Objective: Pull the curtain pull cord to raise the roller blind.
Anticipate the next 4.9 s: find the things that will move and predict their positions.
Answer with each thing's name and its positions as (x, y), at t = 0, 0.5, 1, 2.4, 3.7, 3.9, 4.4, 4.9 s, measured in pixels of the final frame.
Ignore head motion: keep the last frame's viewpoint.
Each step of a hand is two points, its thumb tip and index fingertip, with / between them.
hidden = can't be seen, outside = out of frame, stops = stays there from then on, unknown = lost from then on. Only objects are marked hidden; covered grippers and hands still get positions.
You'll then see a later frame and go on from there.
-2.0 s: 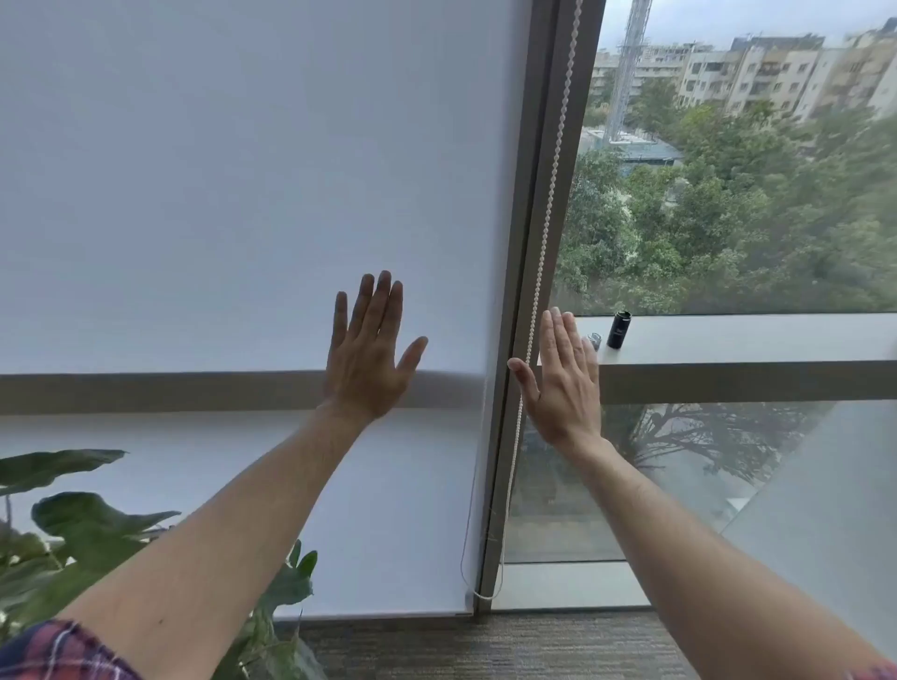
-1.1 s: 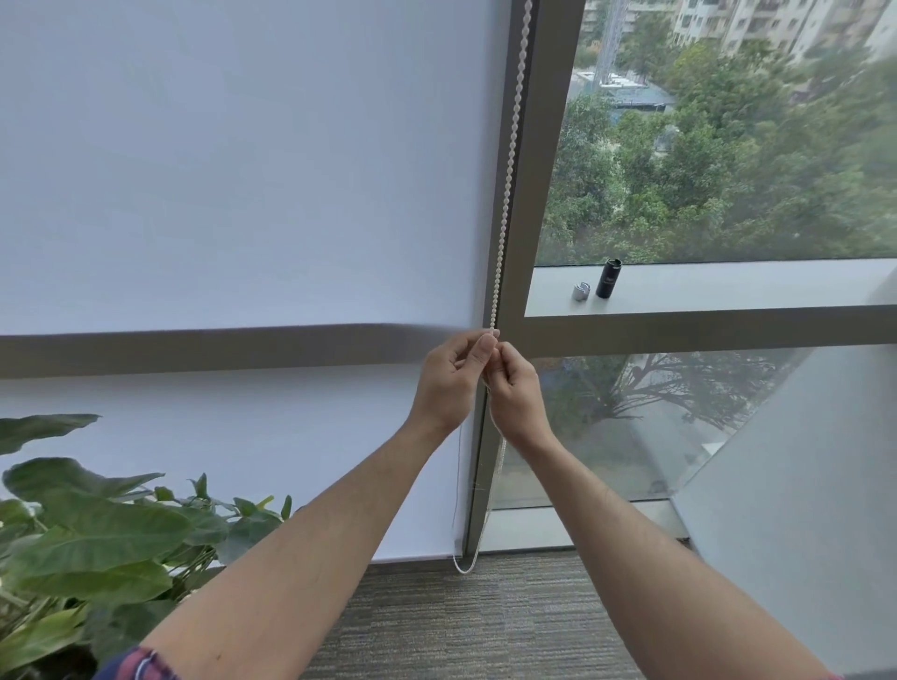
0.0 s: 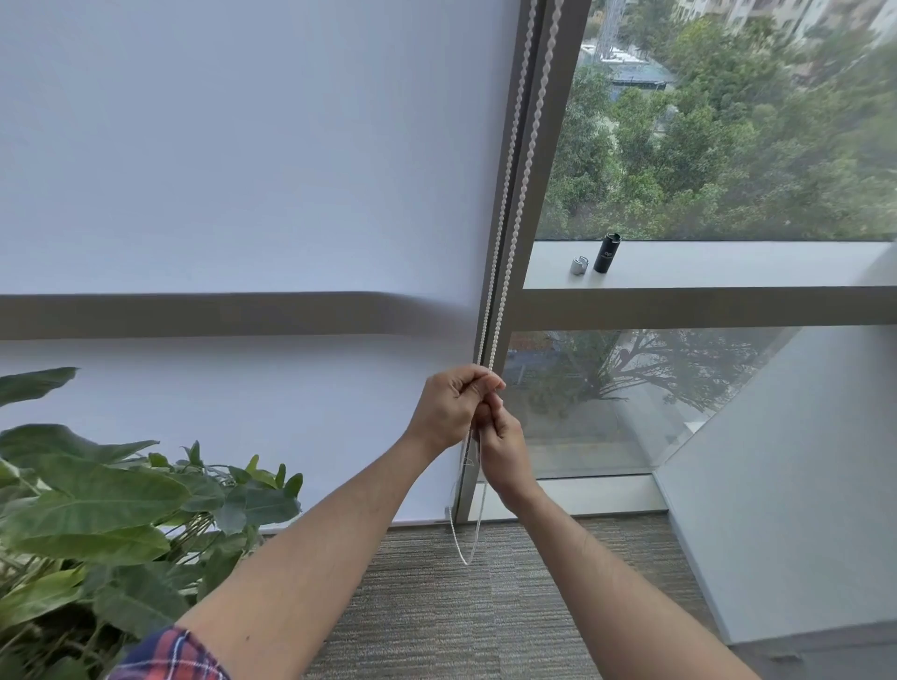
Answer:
white beaded pull cord: (500, 311) (500, 314) (510, 309) (495, 297) (510, 306) (506, 305) (499, 274) (493, 306)
white roller blind: (249, 259) (233, 271) (238, 274) (260, 234) (285, 239) (278, 236) (264, 249) (265, 238)
left hand: (491, 376)/(500, 387) (482, 433)/(491, 444) (490, 435)/(495, 448) (491, 324)/(512, 363) (493, 435)/(504, 468) (469, 417)/(490, 429) (493, 290)/(517, 330) (478, 370)/(492, 404)
right hand: (479, 409)/(460, 405) (473, 472)/(463, 491) (504, 326)/(483, 351) (476, 440)/(468, 467) (509, 339)/(494, 376) (498, 361)/(487, 396) (477, 415)/(468, 442) (506, 395)/(485, 392)

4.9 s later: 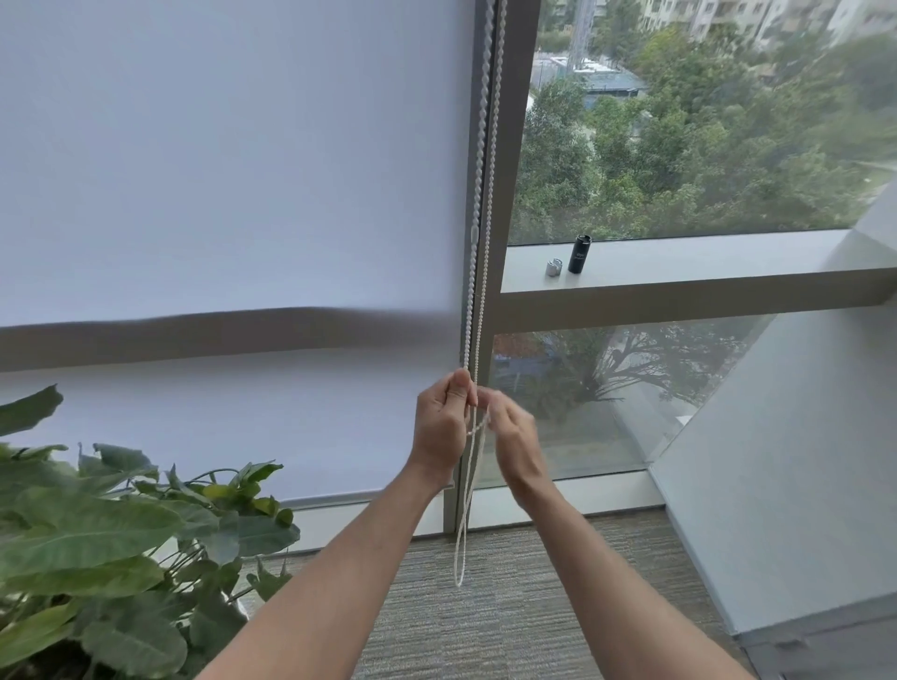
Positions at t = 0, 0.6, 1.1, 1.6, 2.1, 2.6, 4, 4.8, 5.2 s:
white beaded pull cord: (469, 308) (489, 295) (481, 305) (481, 284) (477, 304) (486, 291) (474, 300) (493, 292) (486, 284)
white roller blind: (233, 250) (225, 257) (217, 240) (224, 243) (218, 229) (226, 218) (220, 189) (219, 161) (220, 152)
left hand: (459, 371)/(474, 403) (479, 414)/(487, 446) (454, 351)/(478, 345) (471, 298)/(487, 335) (468, 369)/(480, 396) (467, 440)/(470, 470) (462, 387)/(475, 415) (461, 462)/(464, 488) (462, 318)/(489, 321)
right hand: (489, 394)/(469, 394) (492, 307)/(467, 334) (473, 400)/(463, 422) (457, 441)/(448, 465) (487, 351)/(461, 345) (482, 304)/(465, 338) (474, 414)/(461, 387) (480, 347)/(464, 384) (472, 345)/(458, 375)

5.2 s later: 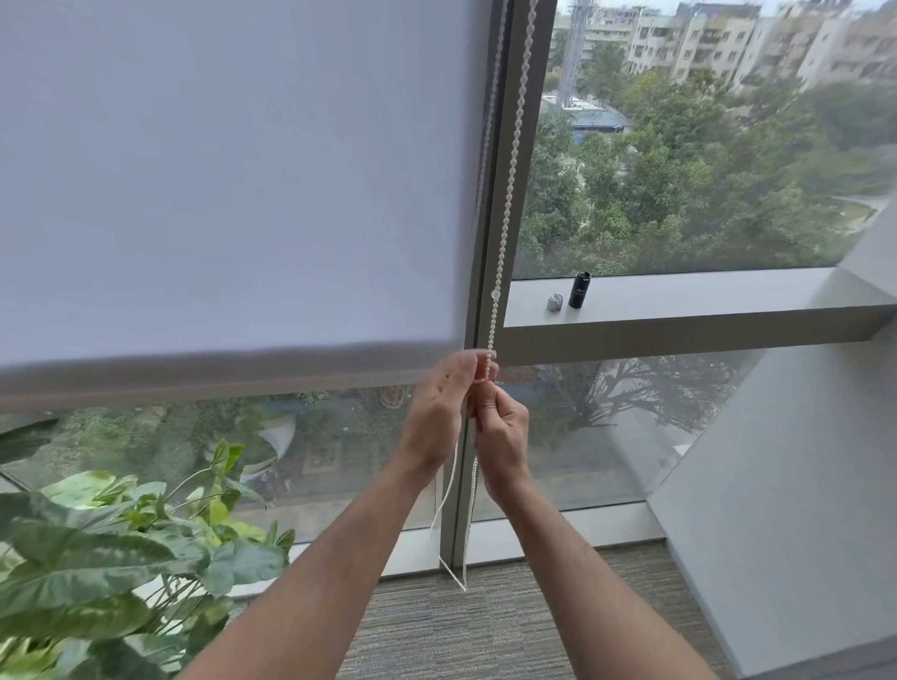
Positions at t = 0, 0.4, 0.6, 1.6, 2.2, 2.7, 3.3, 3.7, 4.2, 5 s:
white beaded pull cord: (493, 322) (493, 312) (481, 312) (468, 297) (502, 245) (506, 307) (514, 260) (535, 277) (537, 143) (565, 177)
white roller blind: (238, 196) (233, 181) (232, 178) (164, 105) (94, 33) outside outside outside outside hidden
left hand: (471, 358)/(497, 360) (486, 346)/(496, 373) (472, 364)/(480, 388) (446, 442)/(469, 436) (496, 270)/(527, 330) (498, 334)/(528, 391) (522, 460)/(530, 507) (479, 268)/(518, 275) (536, 182)/(588, 229) (529, 371)/(565, 398)
right hand: (478, 382)/(465, 412) (462, 417)/(455, 445) (455, 424)/(451, 453) (461, 334)/(447, 376) (479, 427)/(474, 468) (527, 383)/(499, 313) (513, 289)/(483, 330) (516, 374)/(497, 412) (495, 406)/(461, 448) outside

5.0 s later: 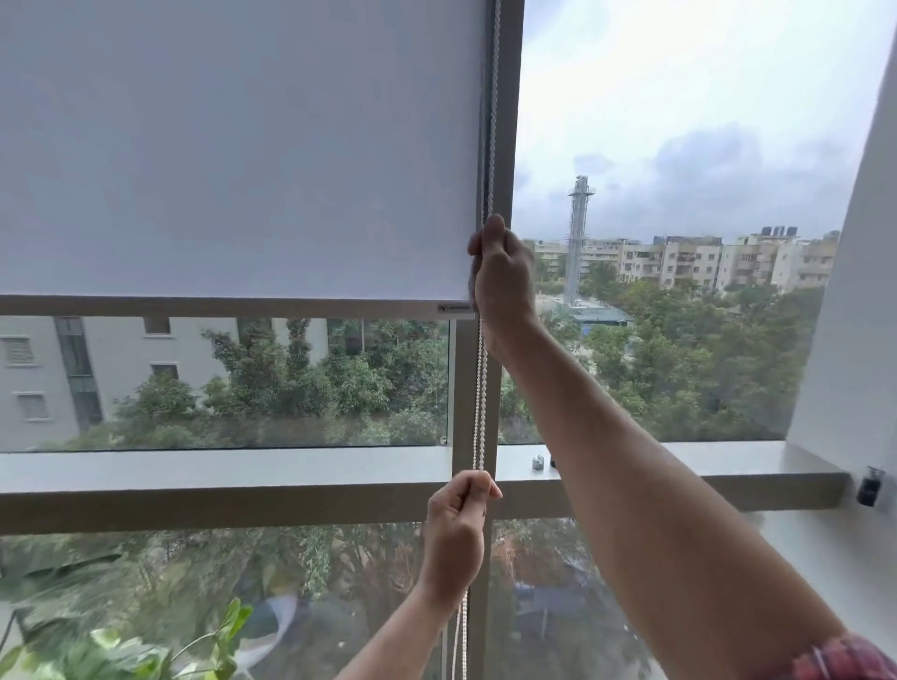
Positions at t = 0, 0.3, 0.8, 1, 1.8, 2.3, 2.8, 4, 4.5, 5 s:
white beaded pull cord: (482, 379) (484, 397) (499, 331) (498, 239) (488, 367) (507, 257) (493, 352) (521, 80) (499, 186) (516, 115)
white roller blind: (238, 157) (236, 131) (239, 116) (241, 98) (232, 56) outside outside outside outside outside
left hand: (483, 483)/(501, 498) (469, 466)/(490, 484) (492, 222)/(528, 246) (500, 258)/(519, 297) (489, 411)/(501, 453) (440, 298)/(482, 327) (495, 182)/(518, 219) (462, 297)/(500, 322) (494, 3)/(539, 30) (505, 152)/(548, 181)
right hand: (498, 220)/(469, 251) (499, 273)/(481, 312) (497, 352)/(482, 390) (494, 391)/(486, 425) (495, 206)/(466, 234) (508, 279)/(481, 302) (486, 387)/(472, 420) (520, 120)/(486, 159) (497, 234)/(477, 275) (573, 101)/(506, 131)

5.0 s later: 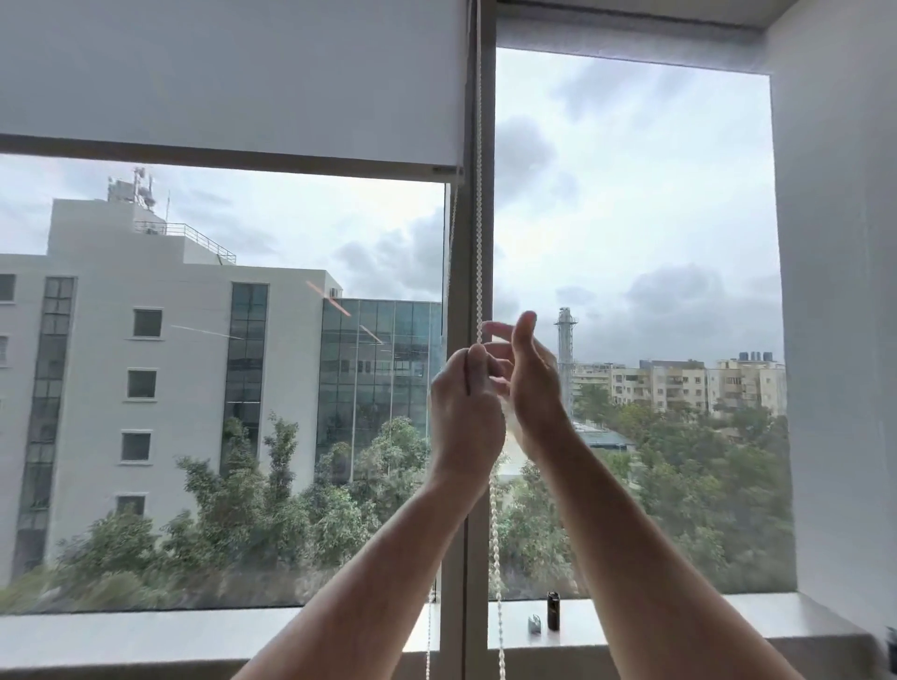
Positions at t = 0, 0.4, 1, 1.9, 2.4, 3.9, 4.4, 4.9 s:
white beaded pull cord: (479, 329) (484, 345) (500, 254) (483, 277) (482, 325) (481, 313) (487, 212) (482, 139)
white roller blind: (231, 84) (229, 47) (245, 4) outside outside outside outside outside
left hand: (472, 352)/(505, 376) (480, 381)/(507, 409) (443, 250)/(482, 278) (476, 328)/(511, 351) (470, 357)/(510, 393) (482, 343)/(507, 376) (422, 261)/(461, 316) (477, 164)/(502, 192)
right hand: (521, 316)/(475, 331) (481, 234)/(456, 225) (500, 269)/(476, 301) (517, 239)/(474, 259) (496, 192)/(472, 215) (484, 188)/(459, 200) (481, 240)/(461, 269) (471, 300)/(457, 340)

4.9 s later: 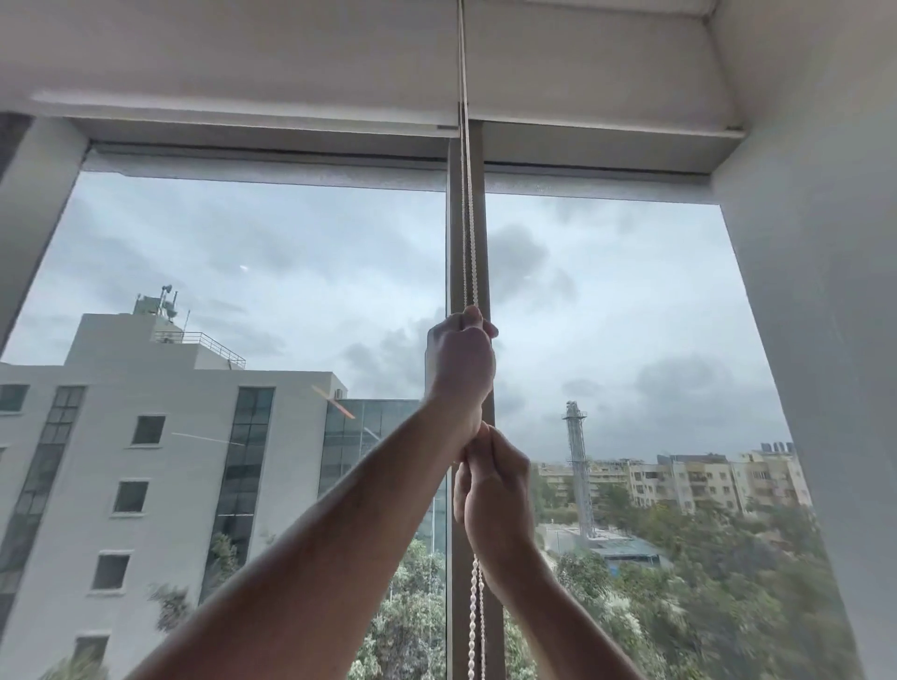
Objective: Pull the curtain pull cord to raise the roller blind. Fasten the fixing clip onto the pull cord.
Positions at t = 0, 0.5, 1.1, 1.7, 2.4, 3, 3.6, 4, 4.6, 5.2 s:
white beaded pull cord: (474, 297) (469, 371) (477, 550) outside outside outside outside outside outside outside
white roller blind: (235, 67) (246, 103) hidden hidden hidden hidden hidden hidden hidden hidden
left hand: (471, 314)/(494, 338) (466, 394)/(489, 410) (483, 590)/(499, 601) outside outside outside outside outside outside outside
right hand: (471, 433)/(459, 474) (466, 496)/(461, 518) (478, 673)/outside outside outside outside outside outside outside outside

